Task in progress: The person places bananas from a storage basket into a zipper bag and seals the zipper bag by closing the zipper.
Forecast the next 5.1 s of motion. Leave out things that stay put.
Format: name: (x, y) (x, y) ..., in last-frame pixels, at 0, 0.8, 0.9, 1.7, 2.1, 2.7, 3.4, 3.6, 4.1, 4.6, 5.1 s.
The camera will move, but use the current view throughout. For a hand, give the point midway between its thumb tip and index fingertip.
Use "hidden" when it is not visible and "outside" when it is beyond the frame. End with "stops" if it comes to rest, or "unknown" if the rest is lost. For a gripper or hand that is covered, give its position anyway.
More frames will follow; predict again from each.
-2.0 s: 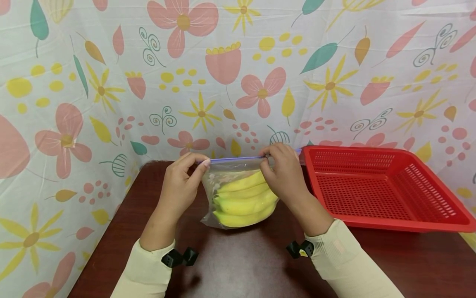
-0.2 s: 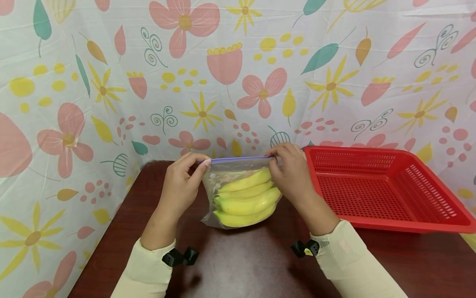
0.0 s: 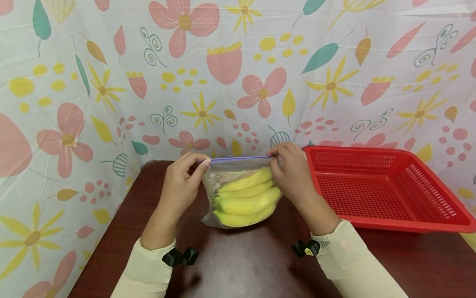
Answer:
clear zipper bag with purple seal: (245, 190) (246, 190) (246, 190) (246, 190) (246, 190) (246, 190) (247, 191) (248, 193) (249, 197) (252, 202) (260, 204)
bunch of yellow bananas: (247, 199) (247, 199) (247, 199) (246, 199) (246, 199) (246, 200) (247, 201) (248, 202) (249, 205) (251, 210) (260, 217)
left hand: (218, 163) (218, 163) (218, 163) (218, 162) (217, 162) (216, 162) (222, 164) (225, 166) (236, 174) (254, 190) (274, 212)
right hand: (279, 157) (283, 156) (283, 156) (289, 156) (292, 156) (297, 156) (295, 156) (291, 160) (277, 177) (278, 182) (277, 191)

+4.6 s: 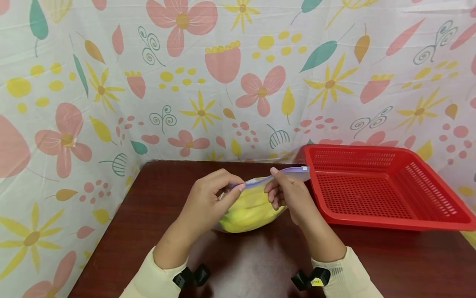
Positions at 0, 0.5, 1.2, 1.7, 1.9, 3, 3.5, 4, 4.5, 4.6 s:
clear zipper bag with purple seal: (251, 201) (259, 203) (251, 202) (250, 202) (250, 202) (254, 189) (259, 183) (258, 183) (250, 186) (248, 187)
bunch of yellow bananas: (250, 209) (259, 216) (250, 212) (250, 210) (250, 207) (249, 197) (249, 189) (242, 189) (232, 192) (231, 192)
left hand: (252, 189) (273, 210) (246, 176) (238, 175) (238, 175) (249, 180) (245, 176) (235, 176) (226, 175) (225, 176)
right hand: (277, 181) (276, 190) (279, 182) (274, 170) (273, 168) (286, 152) (301, 155) (303, 166) (295, 179) (294, 180)

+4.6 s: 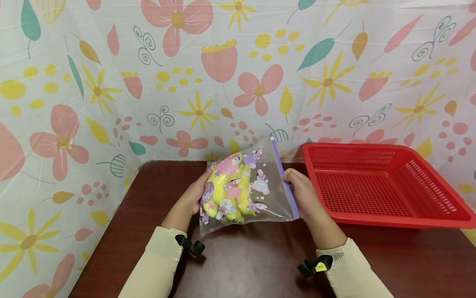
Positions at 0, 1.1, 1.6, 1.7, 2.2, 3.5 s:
bunch of yellow bananas: (229, 192) (235, 195) (237, 196) (237, 196) (243, 194) hidden
left hand: (223, 176) (224, 171) (226, 170) (227, 171) (236, 175) unknown
right hand: (293, 179) (290, 186) (290, 182) (290, 181) (267, 184) unknown

